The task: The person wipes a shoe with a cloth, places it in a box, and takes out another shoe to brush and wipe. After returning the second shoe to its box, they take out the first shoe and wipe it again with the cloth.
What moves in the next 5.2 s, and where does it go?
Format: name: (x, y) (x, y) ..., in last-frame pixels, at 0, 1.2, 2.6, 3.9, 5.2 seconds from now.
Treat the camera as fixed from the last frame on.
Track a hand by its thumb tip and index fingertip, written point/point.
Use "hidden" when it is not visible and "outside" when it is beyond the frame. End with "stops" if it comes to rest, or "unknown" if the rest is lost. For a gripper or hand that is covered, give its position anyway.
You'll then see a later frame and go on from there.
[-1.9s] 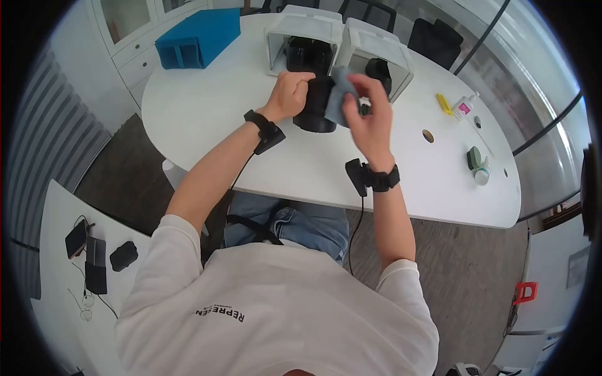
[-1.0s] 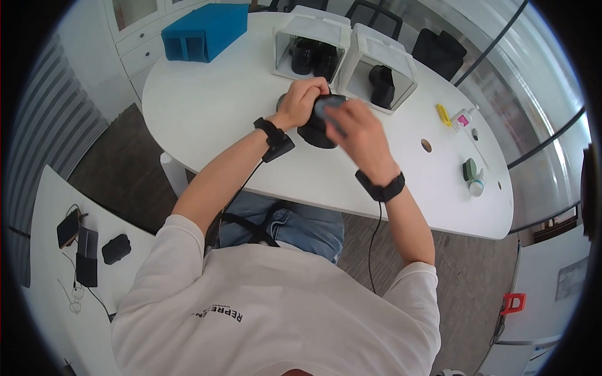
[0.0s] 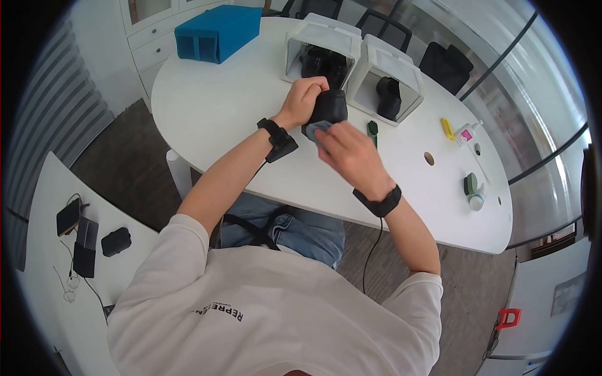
black leather shoe: (325, 110) (295, 105) (282, 114) (303, 118) (309, 121)
gray cloth: (317, 131) (307, 115) (295, 111) (294, 139) (292, 144)
left hand: (318, 85)/(321, 93) (282, 86)/(289, 93) (268, 82)/(278, 101) (272, 94)/(280, 104) (280, 101)/(288, 116)
right hand: (325, 148)/(321, 133) (315, 128)/(313, 117) (293, 116)/(297, 108) (295, 150)/(299, 143) (290, 150)/(298, 146)

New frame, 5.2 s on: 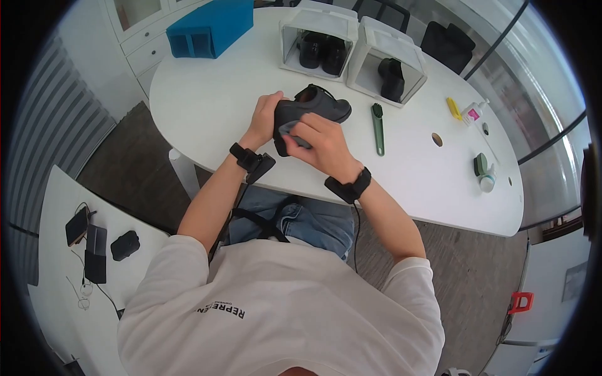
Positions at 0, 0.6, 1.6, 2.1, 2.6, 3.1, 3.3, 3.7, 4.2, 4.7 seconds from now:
black leather shoe: (309, 108) (302, 108) (295, 119) (295, 118) (296, 117) (295, 122) (298, 117) (292, 122) (301, 118) (293, 112)
gray cloth: (292, 133) (279, 136) (310, 106) (323, 102) (302, 121) (305, 105) (331, 102) (307, 104) (329, 93) (321, 102)
left hand: (277, 90)/(287, 105) (268, 89)/(277, 97) (271, 92)/(283, 105) (259, 94)/(273, 104) (269, 94)/(284, 110) (271, 99)/(280, 109) (264, 96)/(275, 107) (263, 96)/(275, 107) (280, 98)/(277, 122) (264, 88)/(266, 104)
right hand: (290, 139)/(298, 134) (282, 143)/(288, 138) (301, 102)/(308, 100) (317, 94)/(324, 94) (302, 126)/(308, 121) (304, 109)/(308, 106) (324, 97)/(328, 96) (303, 105)/(307, 102) (325, 90)/(330, 92) (319, 104)/(325, 104)

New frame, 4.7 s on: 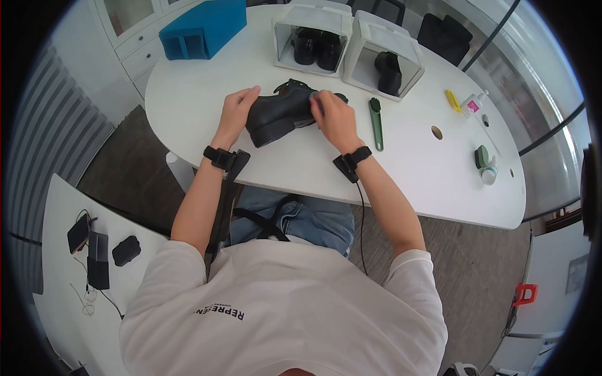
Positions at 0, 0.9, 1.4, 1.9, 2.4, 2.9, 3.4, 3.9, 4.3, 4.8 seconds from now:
black leather shoe: (288, 110) (293, 112) (295, 114) (299, 109) (304, 117) (299, 116) (302, 113) (296, 112) (297, 114) (305, 125)
gray cloth: (316, 99) (339, 99) (327, 98) (326, 95) (325, 91) (326, 105) (354, 106) (351, 95) (336, 112) (339, 119)
left hand: (256, 88)/(260, 104) (267, 96)/(255, 110) (271, 97)/(255, 113) (266, 100)/(255, 114) (284, 106)/(273, 117) (271, 107)/(259, 118) (275, 102)/(260, 112) (264, 100)/(252, 110) (270, 101)/(257, 112) (279, 118)/(269, 126)
right hand: (314, 101)/(320, 100) (336, 97)/(342, 98) (325, 95)/(332, 98) (279, 138)/(284, 134) (323, 89)/(328, 90) (321, 106)/(329, 105) (351, 92)/(355, 95) (349, 91)/(354, 95) (336, 113)/(342, 112) (334, 107)/(335, 108)

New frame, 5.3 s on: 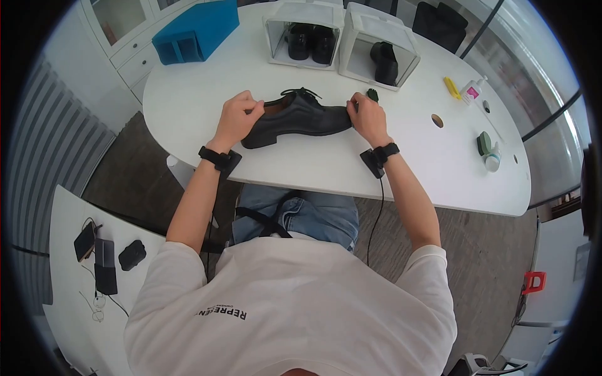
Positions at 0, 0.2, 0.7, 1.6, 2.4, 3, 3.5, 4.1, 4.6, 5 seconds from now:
black leather shoe: (297, 117) (295, 121) (296, 118) (295, 120) (293, 112) (289, 111) (290, 107) stops
gray cloth: (355, 107) (339, 113) (360, 110) (361, 108) (360, 119) (357, 107) (353, 94) (358, 95) (348, 98) (338, 98)
left hand: (262, 102)/(253, 110) (262, 103)/(251, 111) (260, 102)/(246, 112) (260, 104)/(248, 112) (257, 97)/(246, 107) (257, 96)/(246, 104) (254, 94)/(243, 104) stops
right hand: (350, 103)/(355, 105) (334, 110)/(339, 112) (356, 105)/(360, 107) (355, 103)/(358, 107) (352, 99)/(350, 109) (313, 96)/(320, 97) (347, 88)/(350, 89) (353, 86)/(356, 92) (343, 90)/(349, 96) (335, 90)/(341, 98)

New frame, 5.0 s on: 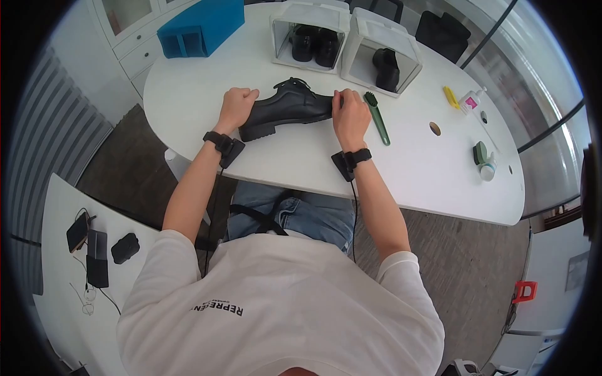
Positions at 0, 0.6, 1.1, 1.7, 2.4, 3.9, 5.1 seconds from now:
gray cloth: (340, 101) (334, 97) (333, 97) (324, 97) (286, 105) hidden hidden
left hand: (256, 91)/(244, 104) (254, 92)/(244, 104) (254, 93)/(244, 106) (254, 93)/(244, 106) (253, 93)/(246, 106) (245, 87)/(250, 106) (244, 89)/(256, 113)
right hand: (338, 93)/(343, 101) (332, 89)/(338, 97) (330, 90)/(335, 98) (320, 89)/(325, 96) (281, 99)/(288, 103) (255, 147)/(259, 144) (244, 155)/(246, 150)

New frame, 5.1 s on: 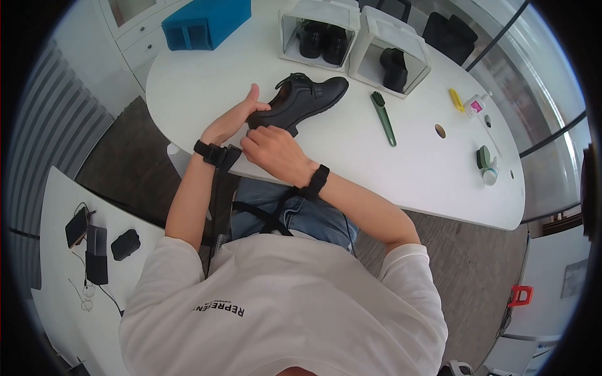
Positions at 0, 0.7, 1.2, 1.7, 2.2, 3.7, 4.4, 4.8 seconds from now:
gray cloth: hidden (341, 107) (320, 117) (349, 105) hidden hidden (349, 108) (352, 141)
left hand: (252, 84)/(263, 110) (257, 100)/(262, 97) (290, 102)/(286, 89) (287, 110)/(283, 98) (286, 119)/(279, 102) (288, 111)/(287, 89) (286, 112)/(285, 90) (285, 116)/(283, 97)
right hand: (250, 152)/(253, 147) (335, 105)/(339, 102) (316, 96)/(319, 98) (343, 103)/(348, 103) (321, 110)/(327, 108) (343, 107)/(348, 109) (347, 103)/(354, 107) (355, 115)/(360, 118)

